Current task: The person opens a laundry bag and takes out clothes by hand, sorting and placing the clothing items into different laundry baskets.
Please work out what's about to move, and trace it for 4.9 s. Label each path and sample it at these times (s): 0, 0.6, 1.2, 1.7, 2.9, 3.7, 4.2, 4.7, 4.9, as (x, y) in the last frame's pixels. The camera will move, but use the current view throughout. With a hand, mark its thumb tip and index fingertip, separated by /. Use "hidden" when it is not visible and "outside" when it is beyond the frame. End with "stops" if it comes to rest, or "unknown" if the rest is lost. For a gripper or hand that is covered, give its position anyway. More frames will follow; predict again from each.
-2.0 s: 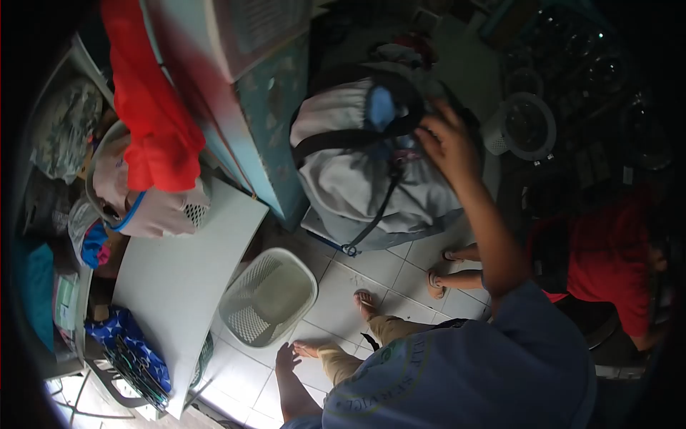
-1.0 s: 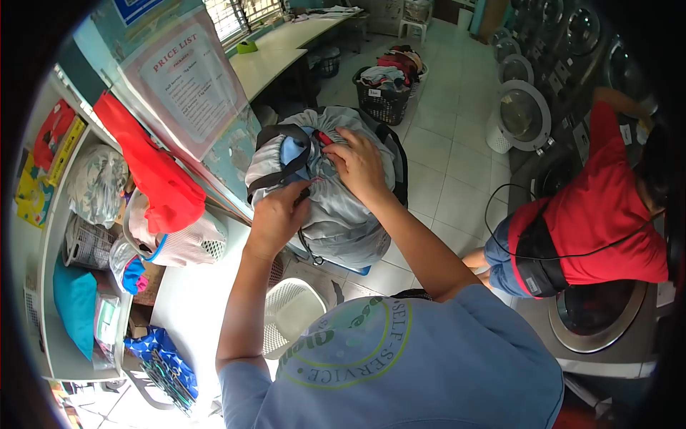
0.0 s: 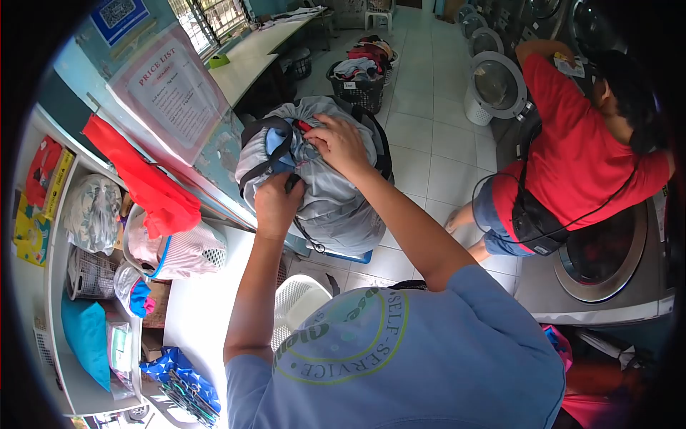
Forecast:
pink patterned garment: hidden hidden hidden hidden hidden (324, 180) (323, 193) (192, 222) (218, 269)
small pale lavender cloth: hidden hidden hidden hidden hidden hidden hidden (294, 242) (314, 277)
left hand: (299, 182)/(291, 172) (191, 258)/(185, 253) (256, 263)/(242, 242) (266, 155)/(252, 137) (251, 158)/(255, 170) (263, 148)/(264, 139) (311, 199)/(309, 183) (129, 234)/(129, 221) (172, 261)/(176, 253)
right hand: (315, 141)/(311, 136) (319, 137)/(315, 133) (317, 147)/(310, 140) (333, 149)/(326, 130) (313, 214)/(312, 164) (350, 240)/(353, 238) (342, 185)/(339, 169) (343, 189)/(331, 172) (342, 192)/(327, 178)

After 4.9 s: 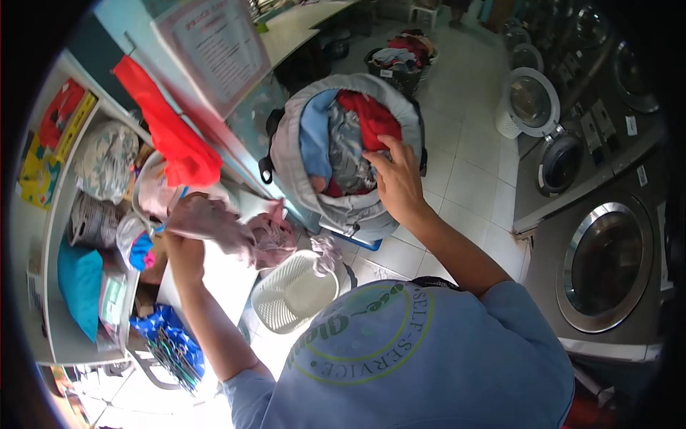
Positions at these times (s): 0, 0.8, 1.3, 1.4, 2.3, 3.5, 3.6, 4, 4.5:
gray drawstring laundry bag: (348, 156) (348, 156) (352, 177) (353, 173) (354, 175) (343, 175) (346, 176) (361, 163) (364, 167)
pink patterned garment: (236, 230) (266, 300) (283, 297) (281, 294) (282, 293) (310, 286) stops
small pale lavender cloth: (325, 255) (351, 277) (351, 277) (351, 277) (351, 277) (351, 277) (324, 366) (297, 361) (215, 326)
left hand: (192, 212)/(198, 204) (235, 289)/(238, 285) (255, 304)/(256, 303) (256, 303)/(254, 304) (244, 307)/(249, 304) (320, 377)/(320, 384) (314, 374)/(314, 384) (281, 371)/(282, 366) (182, 345)/(186, 327)
right hand: (382, 171)/(371, 155) (350, 164)/(348, 156) (347, 120)/(350, 88) (347, 127)/(355, 105) (354, 126)/(358, 99) (361, 122)/(354, 97) (361, 119)/(353, 93) (392, 101)/(378, 82) (392, 95)/(389, 85)

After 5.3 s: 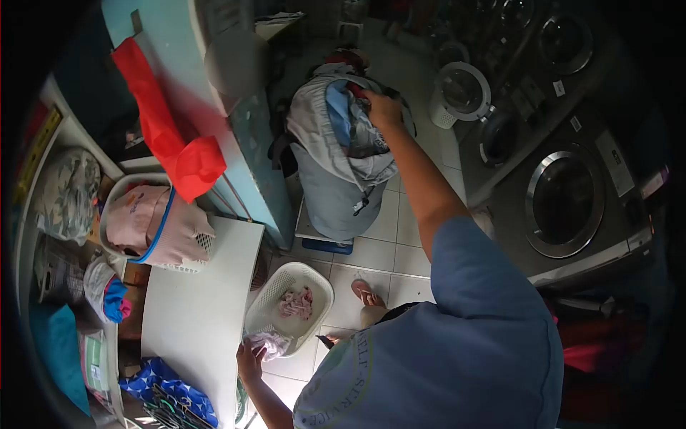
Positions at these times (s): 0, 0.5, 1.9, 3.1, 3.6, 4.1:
gray drawstring laundry bag: (343, 150) (348, 144) (383, 152) (357, 128) (350, 136) (350, 136)
small pale lavender cloth: (268, 343) (297, 292) stops
light blue garment: (339, 110) (339, 110) hidden (356, 86) (346, 66) (362, 60)
peach garment: (316, 159) (316, 159) (316, 159) (316, 159) (316, 159) (302, 140)
blue-gray striped garment: (364, 131) (370, 118) hidden (374, 112) stops
left hand: (246, 339)/(251, 336) (333, 163)/(337, 156) (410, 120)/(393, 112) (338, 110)/(327, 89) (317, 65)/(316, 75) (335, 52)/(334, 60)
right hand: (373, 105)/(362, 94) (379, 93)/(383, 97) (393, 109)/(391, 115) (382, 98)/(388, 101) (387, 96)/(390, 100) (382, 100)/(388, 95)

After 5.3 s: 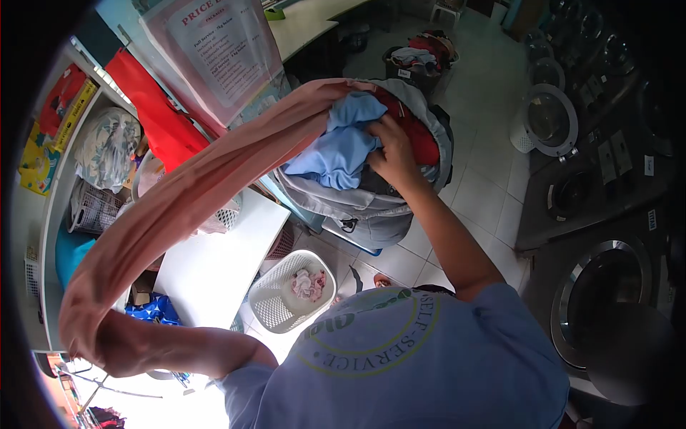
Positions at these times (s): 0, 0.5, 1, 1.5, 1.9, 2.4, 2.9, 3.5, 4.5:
light blue garment: (341, 145) (330, 152) (321, 154) (207, 176) (164, 279) (221, 289) (240, 285) (231, 293) (257, 284)
peach garment: (198, 188) (280, 148) (286, 181) (288, 125) (231, 220) (213, 307) (245, 325) (227, 337) (263, 327)
blue-gray striped garment: hidden hidden (365, 145) (345, 166) (352, 152) (355, 149) (358, 147) (376, 155) (376, 155)
left hand: (81, 356)/(75, 348) (233, 173)/(207, 158) (280, 119)/(282, 115) (138, 177)/(145, 150) (124, 232)/(131, 214) (172, 268)/(177, 266) (185, 290)/(195, 293) (171, 304)/(188, 301) (202, 294)/(205, 293)
right hand: (374, 148)/(366, 129) (360, 176)/(360, 163) (349, 175)/(367, 129) (356, 170)/(357, 136) (367, 153)/(359, 133) (361, 150)/(355, 130) (353, 154)/(354, 129) (404, 127)/(409, 109) (401, 135)/(407, 117)

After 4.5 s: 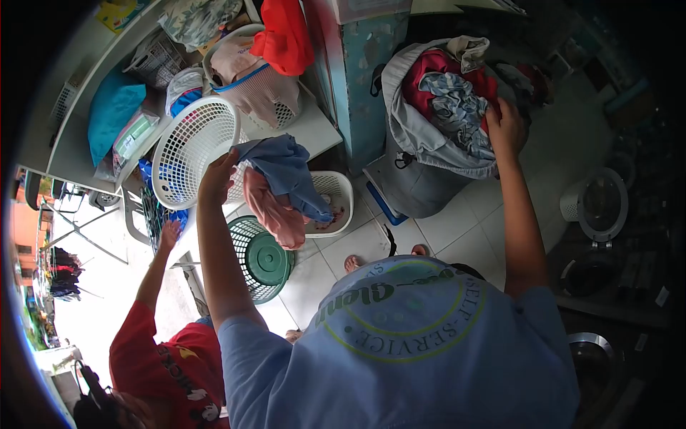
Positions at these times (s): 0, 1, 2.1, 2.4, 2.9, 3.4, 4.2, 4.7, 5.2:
light blue garment: (287, 172) (319, 218) stops
peach garment: (272, 210) hidden (297, 218) stops
blue-gray striped garment: (456, 109) (456, 109) (317, 133) (273, 173) (313, 168) (324, 203) stops
gray and black palm-print garment: hidden hidden (467, 107) (467, 107) (467, 107) (467, 59) (344, 114) (270, 132) (202, 209)
magenta garment: (424, 77) (424, 77) (424, 77) (424, 77) (424, 77) (424, 77) (424, 77) (404, 79) (404, 97)
red garment: (482, 91) (503, 107) (485, 101) (491, 103) (489, 107) (489, 111) stops
left hand: (234, 149)/(236, 153) (466, 111)/(471, 89) (86, 151)/(90, 144) (200, 106)/(199, 104) (307, 115)/(297, 98) (396, 33)/(398, 24) (186, 82)/(190, 67) (111, 166)/(119, 137) (162, 187)/(159, 178)
right hand: (489, 107)/(499, 97) (514, 108)/(508, 107) (498, 104)/(493, 102) (504, 105)/(497, 103) (503, 114)/(494, 104) (503, 120)/(501, 124) (464, 95)/(467, 78) (439, 94)/(438, 88) (430, 114)/(431, 97)

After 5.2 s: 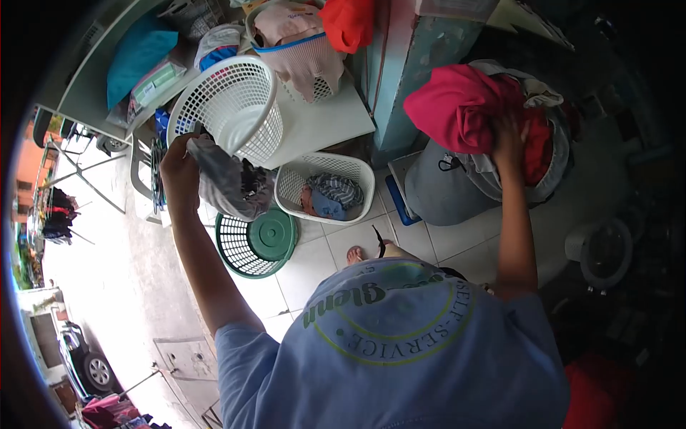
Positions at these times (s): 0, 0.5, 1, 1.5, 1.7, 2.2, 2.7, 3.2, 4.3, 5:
gray and black palm-print garment: (230, 182) (244, 227) (225, 238) (245, 235) (257, 233) (302, 225) stops
magenta garment: (461, 107) (455, 108) (478, 104) (470, 129) (461, 120) (364, 135) (231, 200) (225, 234) hidden (300, 230)
red garment: (537, 145) (537, 145) (537, 145) (537, 145) (537, 145) (515, 142) (516, 148) (515, 151) (478, 183) (210, 201)
beige cloth: (539, 94) (539, 94) (539, 94) (539, 94) (539, 94) (539, 94) (539, 94) (539, 94) (539, 94) (509, 122)
left hand: (184, 147)/(181, 135) (182, 215)/(197, 206) (155, 233)/(168, 220) (384, 197)/(396, 159) (408, 142)/(408, 125) (209, 124)/(207, 113) (143, 204)/(157, 176) (188, 222)/(181, 219) (435, 193)/(432, 191) (165, 224)/(180, 202)
right hand: (485, 133)/(491, 117) (479, 133)/(489, 115) (506, 122)/(506, 113) (383, 205)/(375, 198) (468, 168)/(466, 168) (529, 155)/(546, 133) (531, 119)/(551, 115) (519, 142)/(535, 141) (540, 135)/(540, 131) (507, 125)/(511, 121)

